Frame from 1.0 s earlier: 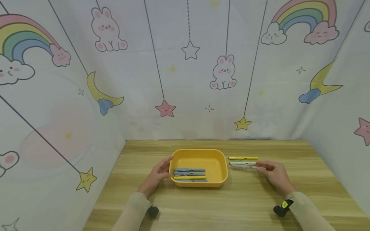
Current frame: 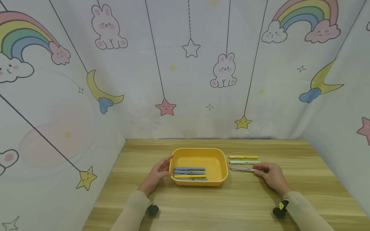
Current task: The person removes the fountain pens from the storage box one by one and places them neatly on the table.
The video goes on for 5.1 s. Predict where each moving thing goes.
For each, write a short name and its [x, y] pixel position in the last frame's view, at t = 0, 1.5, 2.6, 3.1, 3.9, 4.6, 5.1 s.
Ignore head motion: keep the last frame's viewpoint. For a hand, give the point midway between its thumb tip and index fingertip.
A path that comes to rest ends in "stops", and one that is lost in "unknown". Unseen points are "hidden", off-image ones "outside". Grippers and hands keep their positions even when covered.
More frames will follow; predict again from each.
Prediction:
right hand: [248, 168] [248, 166] [252, 162] [239, 156] [217, 156] [206, 155] [199, 157]

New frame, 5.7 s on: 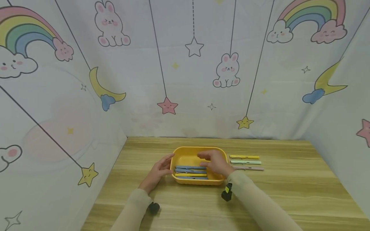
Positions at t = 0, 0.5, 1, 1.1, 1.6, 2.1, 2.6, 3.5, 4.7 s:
blue fountain pen: [191, 167] [191, 167] [191, 168] [191, 168] [191, 167] [191, 165] [193, 161] [192, 159] [198, 157]
right hand: [195, 159] [194, 163] [195, 165] [195, 166] [194, 166] [194, 162] [195, 158] [194, 158] [202, 155]

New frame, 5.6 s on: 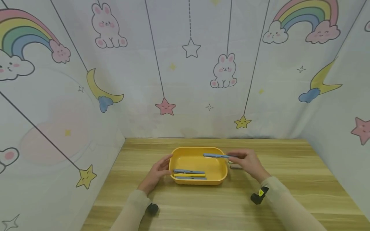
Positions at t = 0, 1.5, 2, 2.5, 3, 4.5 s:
blue fountain pen: [219, 156] [247, 170] [247, 174] stops
right hand: [224, 155] [251, 168] [250, 171] stops

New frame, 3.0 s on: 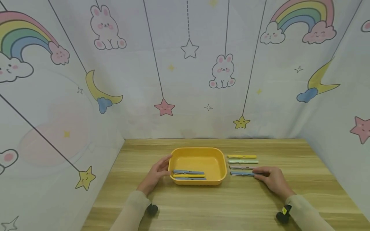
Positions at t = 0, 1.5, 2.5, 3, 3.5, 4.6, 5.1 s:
right hand: [248, 172] [249, 171] [233, 156] [213, 154] [200, 157] [191, 169] [192, 171]

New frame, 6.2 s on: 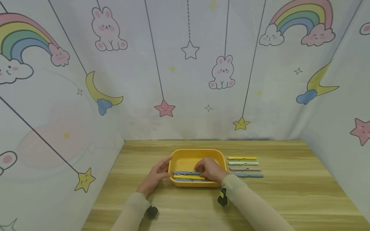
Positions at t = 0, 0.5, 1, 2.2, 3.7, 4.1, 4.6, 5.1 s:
blue fountain pen: [188, 173] [189, 173] [190, 171] [196, 160] [224, 160] [234, 162] [245, 168] [247, 177]
right hand: [194, 172] [194, 170] [195, 167] [201, 157] [230, 159] [241, 161] [252, 167] [253, 175]

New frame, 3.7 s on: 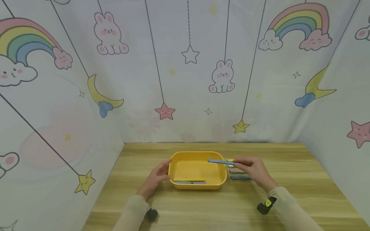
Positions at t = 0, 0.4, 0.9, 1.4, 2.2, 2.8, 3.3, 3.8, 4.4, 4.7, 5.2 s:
blue fountain pen: [224, 162] [234, 164] [245, 170] [247, 178] [249, 183] stops
right hand: [229, 162] [240, 164] [252, 170] [253, 178] [253, 181] [253, 182] [253, 183] [252, 182] [253, 181] [253, 178] [241, 166]

